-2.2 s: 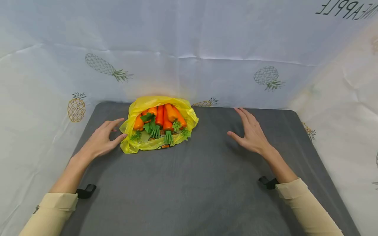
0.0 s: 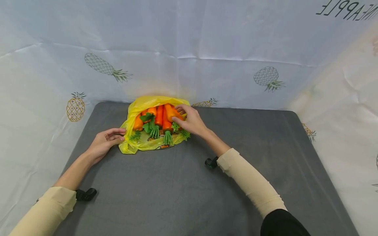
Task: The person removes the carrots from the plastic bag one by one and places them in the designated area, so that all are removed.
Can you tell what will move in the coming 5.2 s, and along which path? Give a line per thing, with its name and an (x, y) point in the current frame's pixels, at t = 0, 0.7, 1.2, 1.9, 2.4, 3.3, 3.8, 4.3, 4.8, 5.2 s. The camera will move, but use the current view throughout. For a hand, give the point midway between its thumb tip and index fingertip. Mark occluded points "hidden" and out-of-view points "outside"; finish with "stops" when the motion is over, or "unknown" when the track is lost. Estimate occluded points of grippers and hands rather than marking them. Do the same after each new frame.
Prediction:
orange carrot with feathery leaves: (170, 112) (171, 112) (171, 111) (179, 114) (187, 118) (208, 115) (209, 115) (207, 116) (205, 118) (202, 120)
right hand: (172, 114) (167, 114) (170, 114) (182, 116) (191, 120) (213, 119) (213, 120) (211, 122) (211, 121) (207, 118)

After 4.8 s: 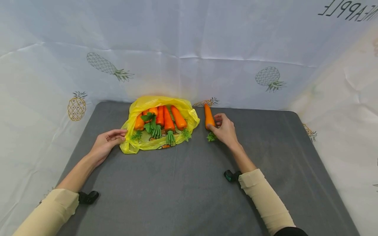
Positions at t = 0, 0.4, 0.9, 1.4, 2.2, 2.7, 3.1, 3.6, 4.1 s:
orange carrot with feathery leaves: (179, 119) (179, 119) (179, 119) (179, 119) (177, 117) (177, 118) (179, 117) (183, 115) (204, 109)
right hand: (212, 121) (209, 118) (196, 115) (180, 118) (176, 121) (177, 121) (179, 121) (184, 120) (206, 112)

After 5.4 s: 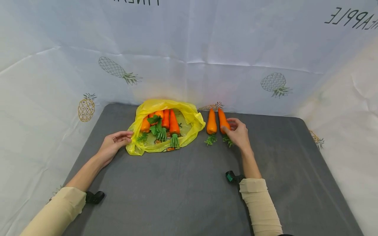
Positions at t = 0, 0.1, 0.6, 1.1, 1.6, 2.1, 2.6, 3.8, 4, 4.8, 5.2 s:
right hand: (226, 124) (225, 124) (224, 125) (224, 124) (222, 120) (207, 118) (189, 122) (170, 127) (168, 127) (173, 127) (176, 128)

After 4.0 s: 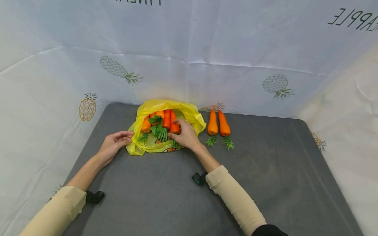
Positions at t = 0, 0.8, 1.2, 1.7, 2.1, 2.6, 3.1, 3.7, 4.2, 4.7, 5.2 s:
red-orange carrot with green stalks: (174, 123) (176, 122) (178, 123) (181, 125) (188, 124) (206, 117) (225, 116) (233, 120) (232, 124) stops
right hand: (169, 128) (173, 127) (176, 128) (180, 131) (186, 130) (207, 124) (227, 121) (235, 125) (233, 128) stops

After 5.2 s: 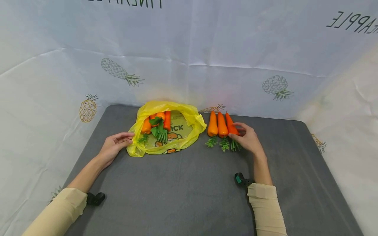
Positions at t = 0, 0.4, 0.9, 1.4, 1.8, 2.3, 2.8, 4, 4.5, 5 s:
orange carrot with broad leaves: (161, 116) (161, 116) (161, 116) (161, 116) (161, 116) (161, 116) (161, 116) (163, 117) (167, 119) (177, 123)
right hand: (232, 130) (233, 128) (228, 122) (210, 115) (193, 112) (173, 110) (159, 113) (159, 118) (165, 121) (178, 127)

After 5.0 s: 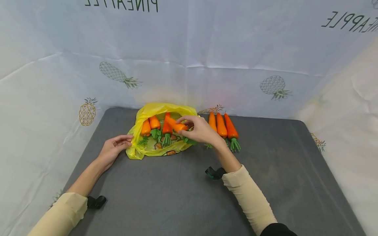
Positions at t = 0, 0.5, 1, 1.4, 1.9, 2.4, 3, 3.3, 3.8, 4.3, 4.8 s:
orange carrot with broad leaves: (175, 125) (197, 120) (219, 116) (235, 118) (241, 124) (238, 126) stops
right hand: (176, 129) (199, 125) (223, 121) (238, 123) (244, 129) (241, 131) (242, 132) (243, 131) (241, 128) (223, 127) (203, 127)

